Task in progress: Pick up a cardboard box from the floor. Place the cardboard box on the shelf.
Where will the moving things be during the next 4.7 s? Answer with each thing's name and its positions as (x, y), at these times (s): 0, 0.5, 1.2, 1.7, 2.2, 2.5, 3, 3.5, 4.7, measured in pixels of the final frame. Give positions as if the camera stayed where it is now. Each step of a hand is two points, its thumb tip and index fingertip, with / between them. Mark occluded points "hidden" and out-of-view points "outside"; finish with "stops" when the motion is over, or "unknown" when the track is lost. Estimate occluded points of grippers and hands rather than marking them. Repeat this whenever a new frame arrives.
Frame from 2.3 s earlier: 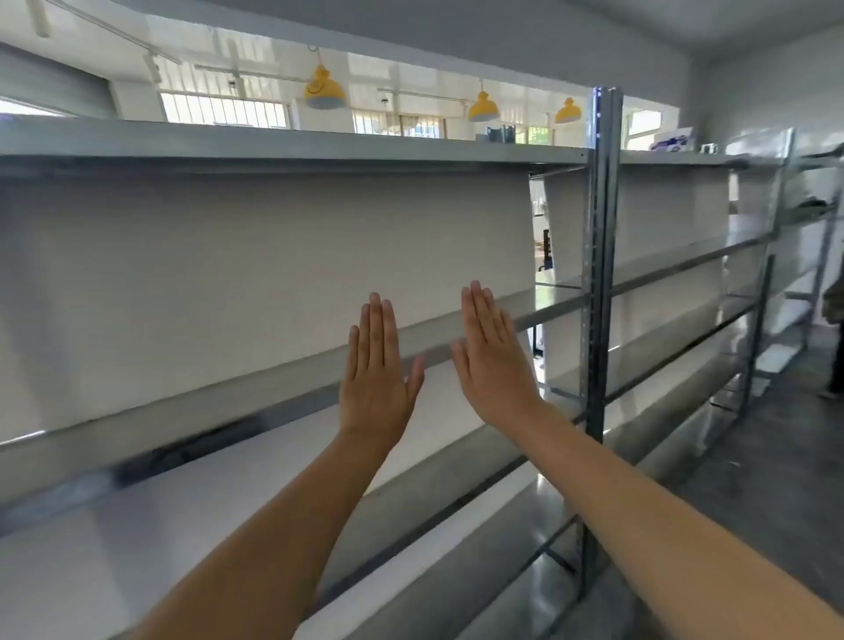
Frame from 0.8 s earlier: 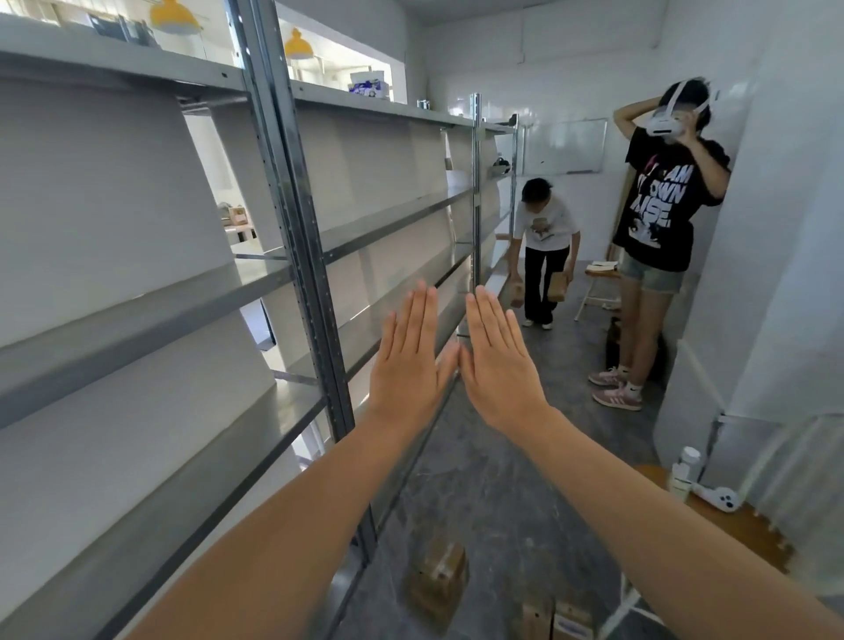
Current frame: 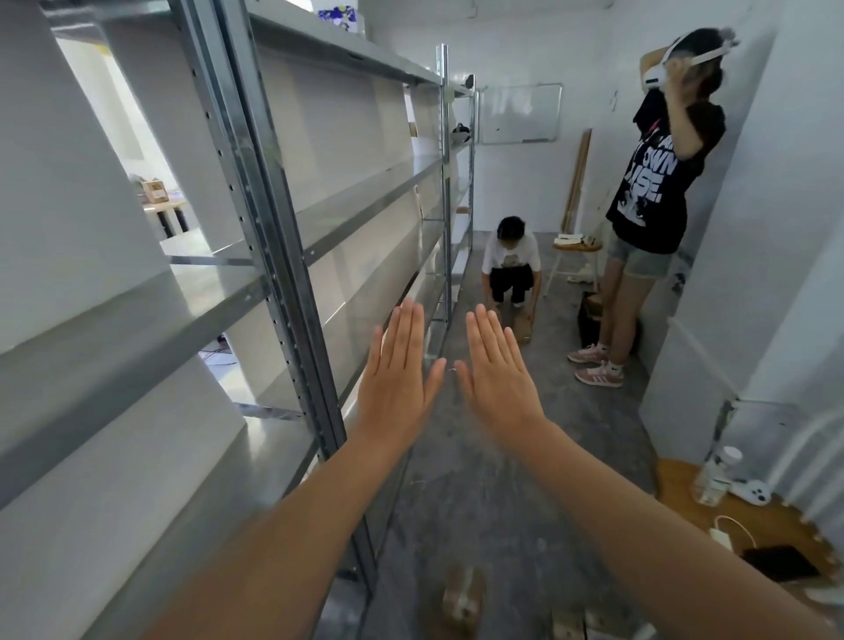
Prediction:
taped cardboard box with green note and red print: (463, 594) (463, 594) (463, 594) (463, 594) (463, 594) (463, 594) (461, 597) (456, 546) (470, 352)
left hand: (438, 358)/(410, 310) (461, 333)/(438, 294) (468, 371)/(446, 345) (455, 434)/(439, 415) (452, 527)/(439, 513) (449, 563)/(438, 551) (440, 588)/(450, 600) (432, 545)/(443, 554) (437, 359)/(458, 349)
right hand: (462, 357)/(477, 313) (470, 334)/(477, 304) (473, 378)/(479, 356) (476, 439)/(482, 422) (477, 515)/(481, 501) (485, 550)/(488, 537) (475, 587)/(473, 591) (469, 535)/(468, 540) (498, 336)/(481, 354)

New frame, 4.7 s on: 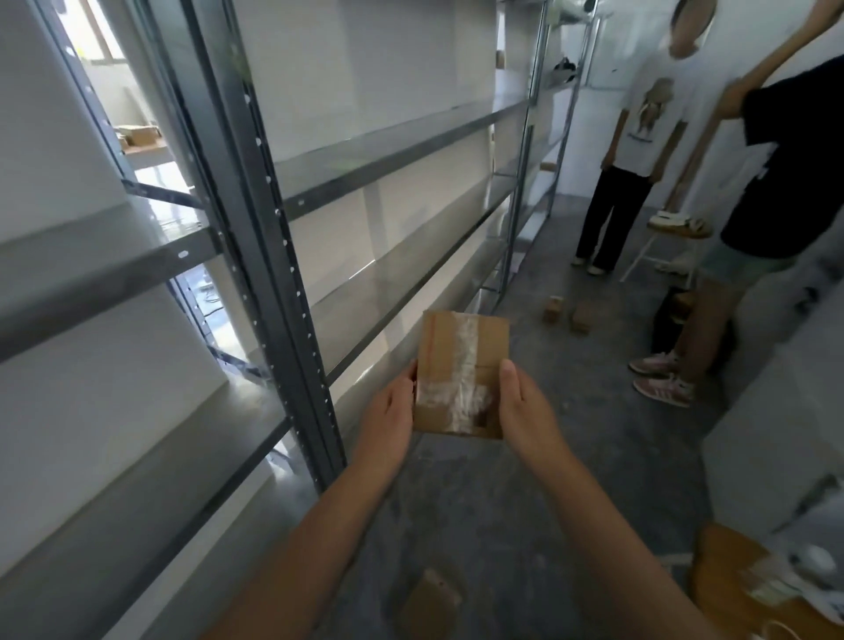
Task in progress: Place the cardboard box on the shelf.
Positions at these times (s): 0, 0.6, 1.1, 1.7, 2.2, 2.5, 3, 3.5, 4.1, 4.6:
taped cardboard box with green note and red print: (462, 373) (484, 335) (490, 298) (473, 299) (483, 306) (493, 296) (468, 272) (454, 267) (452, 268) (470, 262)
left hand: (411, 376)/(445, 366) (442, 346)/(439, 320) (428, 327)/(437, 312) (417, 293)/(437, 278) (434, 332)/(447, 279) (441, 310)/(435, 261) (416, 313)/(433, 283) (397, 266)/(400, 232) (390, 266)/(433, 276) (411, 262)/(401, 233)
right hand: (507, 359)/(480, 376) (530, 330)/(518, 319) (551, 298)/(527, 285) (508, 306)/(537, 271) (531, 292)/(515, 261) (519, 299)/(497, 294) (514, 269)/(509, 246) (509, 252)/(498, 230) (515, 228)/(491, 194) (548, 221)/(510, 199)

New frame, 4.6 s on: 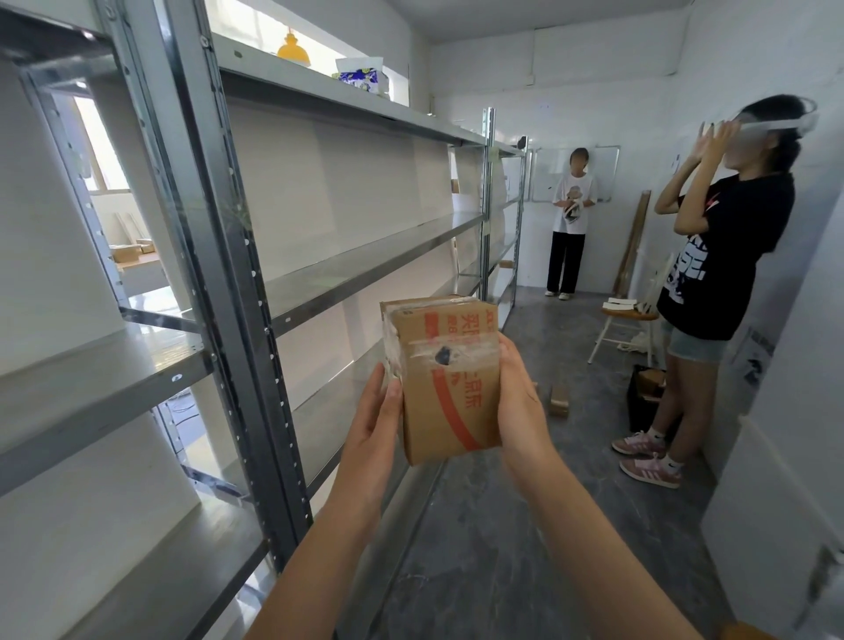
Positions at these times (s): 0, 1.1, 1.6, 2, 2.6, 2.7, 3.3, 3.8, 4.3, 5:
taped cardboard box with green note and red print: (443, 379) (447, 371) (462, 372) (470, 375) (448, 365) (449, 366) (448, 347) (432, 362) (392, 397) (152, 471)
left hand: (393, 381)/(382, 353) (388, 392)/(391, 372) (412, 398)/(406, 364) (473, 453)/(417, 357) (431, 437)/(373, 370) (436, 428)/(375, 367) (385, 374)/(362, 323) (366, 364)/(362, 339) (326, 410)/(318, 375) outside
right hand: (503, 340)/(471, 323) (509, 344)/(478, 338) (505, 350)/(510, 317) (494, 387)/(504, 334) (536, 329)/(508, 344) (536, 330)/(518, 351) (519, 334)/(493, 310) (496, 337)/(476, 337) (447, 375)/(419, 373) (248, 408)/(201, 419)

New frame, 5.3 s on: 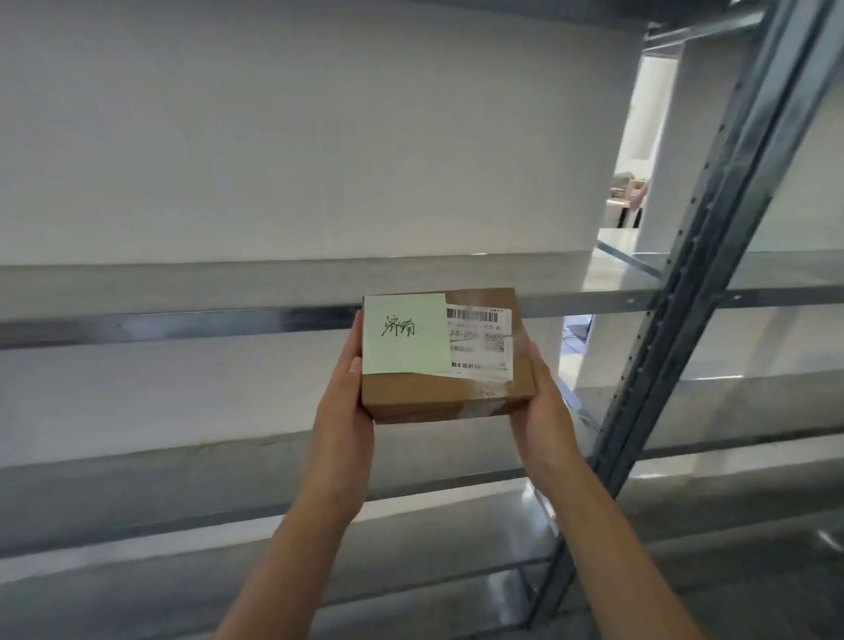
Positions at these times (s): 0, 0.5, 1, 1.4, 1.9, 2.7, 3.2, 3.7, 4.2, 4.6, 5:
taped cardboard box with green note and red print: (446, 355) outside outside outside outside hidden hidden outside outside outside outside
left hand: (359, 354)/(372, 313) outside outside unknown
right hand: (527, 340)/(484, 329) (129, 393)/(48, 401) outside outside outside unknown

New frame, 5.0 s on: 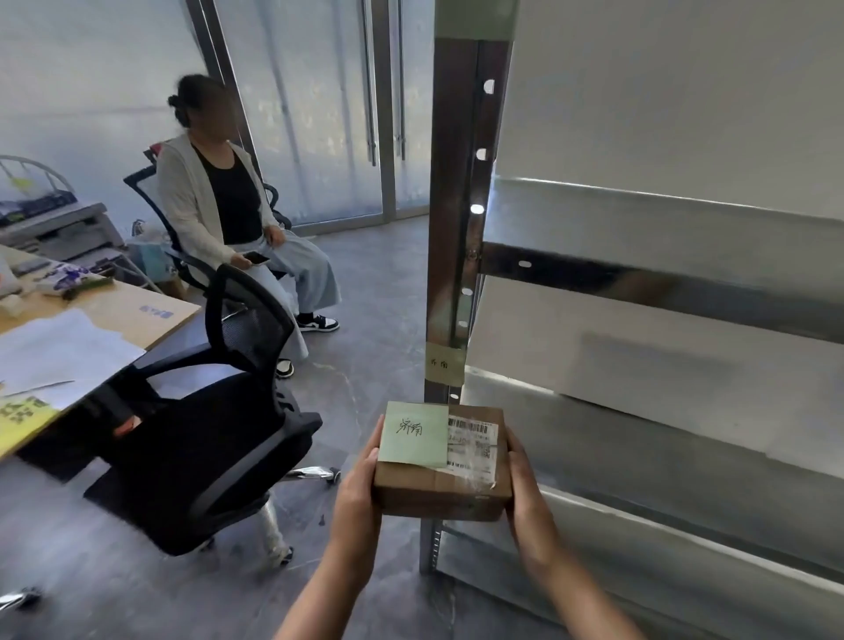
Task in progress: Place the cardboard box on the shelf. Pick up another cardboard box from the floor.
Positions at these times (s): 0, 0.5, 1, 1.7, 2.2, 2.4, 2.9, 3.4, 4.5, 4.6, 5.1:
taped cardboard box with green note and red print: (442, 461) (474, 456) (544, 447) (566, 424) (555, 422) (553, 420) (551, 417) (552, 408) hidden hidden hidden
left hand: (380, 449)/(396, 417) (411, 440)/(432, 412) (478, 429)/(492, 402) (516, 419)/(528, 393) (510, 419)/(518, 393) (506, 418)/(514, 393) (512, 409)/(511, 378) (627, 428)/(618, 381) unknown
right hand: (507, 447)/(486, 424) (541, 456)/(526, 427) (606, 451)/(583, 424) (617, 434)/(604, 409) (600, 430)/(587, 410) (594, 426)/(581, 406) (604, 420)/(596, 407) (651, 404)/(666, 378) unknown

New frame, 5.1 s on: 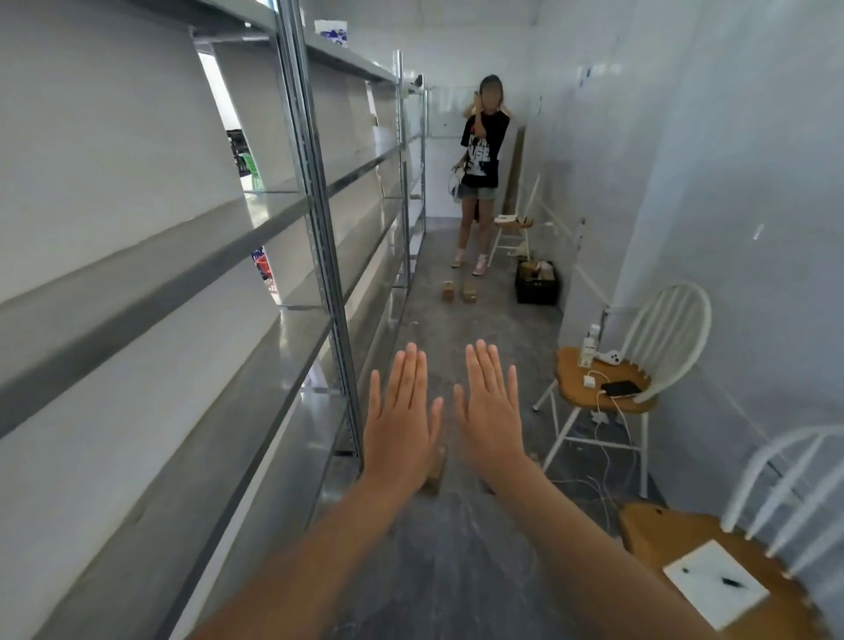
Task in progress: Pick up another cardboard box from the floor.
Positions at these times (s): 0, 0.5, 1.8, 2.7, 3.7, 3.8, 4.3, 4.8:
plain brown cardboard box with small hole: (434, 471) (434, 471) (434, 471) (434, 471) (434, 471) (434, 471) (433, 474) (425, 427)
left hand: (433, 396)/(413, 355) (449, 362)/(433, 334) (423, 299)/(413, 290) (413, 326)/(400, 325) (409, 433)/(406, 438) (411, 441)/(410, 449) (418, 462)/(420, 467) (409, 417)/(407, 415)
right hand: (463, 381)/(477, 344) (473, 363)/(484, 337) (436, 300)/(441, 291) (429, 327)/(428, 319) (444, 437)/(448, 436) (443, 444)/(447, 443) (438, 460)/(441, 463) (432, 415)/(433, 417)

